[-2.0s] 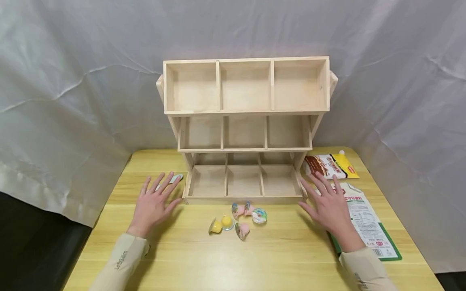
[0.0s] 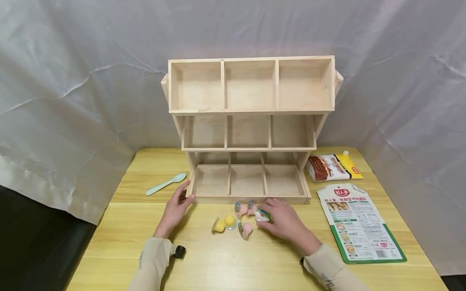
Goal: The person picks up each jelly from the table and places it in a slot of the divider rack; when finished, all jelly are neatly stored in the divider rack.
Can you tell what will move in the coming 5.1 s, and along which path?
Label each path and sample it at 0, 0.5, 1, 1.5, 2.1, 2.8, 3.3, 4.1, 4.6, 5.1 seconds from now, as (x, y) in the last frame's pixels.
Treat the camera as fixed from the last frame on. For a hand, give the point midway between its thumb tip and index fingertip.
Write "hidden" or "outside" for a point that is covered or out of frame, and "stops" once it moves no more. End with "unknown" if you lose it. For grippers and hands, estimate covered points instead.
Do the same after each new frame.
pink jelly cup: (262, 216) (262, 215) (262, 215) (259, 209) (241, 194) (219, 179) (213, 173) (208, 174) stops
right hand: (259, 216) (259, 216) (258, 215) (255, 208) (237, 193) (217, 179) (209, 172) (205, 174) stops

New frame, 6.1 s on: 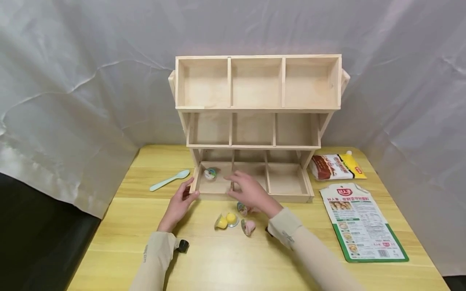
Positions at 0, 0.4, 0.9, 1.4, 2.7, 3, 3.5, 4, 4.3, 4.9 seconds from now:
pink jelly cup: (248, 227) (248, 227) (248, 227) (248, 226) (249, 226) (248, 225) (247, 222) (245, 214) (244, 210) (242, 202)
right hand: (226, 185) (242, 203) (244, 219) (245, 224) (245, 226) (245, 226) (245, 223) (243, 214) (242, 211) (241, 203)

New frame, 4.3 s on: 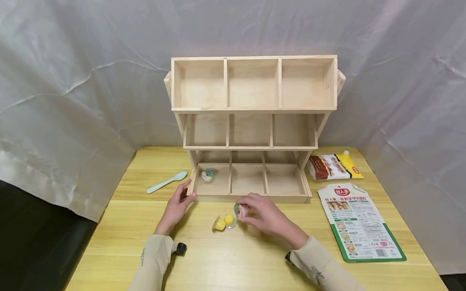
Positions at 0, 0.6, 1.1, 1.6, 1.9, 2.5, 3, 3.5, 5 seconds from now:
pink jelly cup: (242, 212) (240, 204) (235, 197) (224, 189) (222, 187) (219, 181) (218, 179) (219, 178) (220, 184)
right hand: (240, 212) (239, 205) (232, 198) (223, 190) (220, 187) (218, 182) (216, 179) (214, 178) (217, 184)

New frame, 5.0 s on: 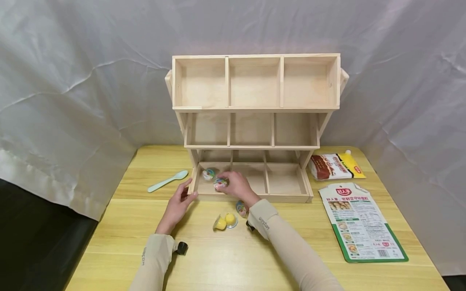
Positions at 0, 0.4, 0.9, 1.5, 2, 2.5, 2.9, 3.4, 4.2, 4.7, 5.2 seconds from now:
right hand: (218, 184) (218, 183) (220, 182) (232, 190) (244, 203) (250, 208) (251, 212) (253, 215) (255, 211) (255, 207) (255, 201)

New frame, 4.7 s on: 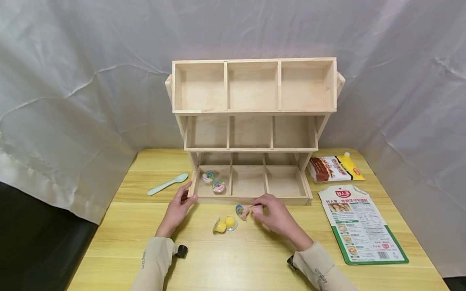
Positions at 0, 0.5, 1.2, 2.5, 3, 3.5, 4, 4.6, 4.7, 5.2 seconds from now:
pink jelly cup: (257, 209) (257, 203) (258, 195) (256, 181) (255, 178) (255, 176) (252, 175) (246, 175) stops
right hand: (254, 209) (254, 203) (255, 193) (251, 179) (250, 177) (250, 176) (248, 175) (243, 176) stops

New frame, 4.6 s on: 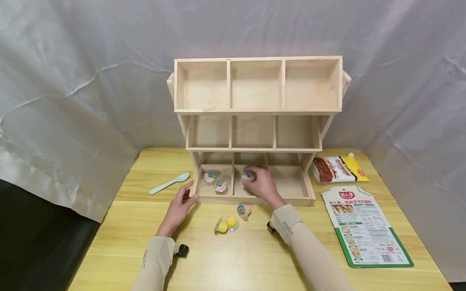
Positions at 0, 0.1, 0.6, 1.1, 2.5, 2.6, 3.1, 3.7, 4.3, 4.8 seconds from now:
right hand: (245, 176) (245, 176) (246, 177) (246, 178) (247, 179) (247, 179) (246, 179) (249, 184) (244, 203) (242, 211)

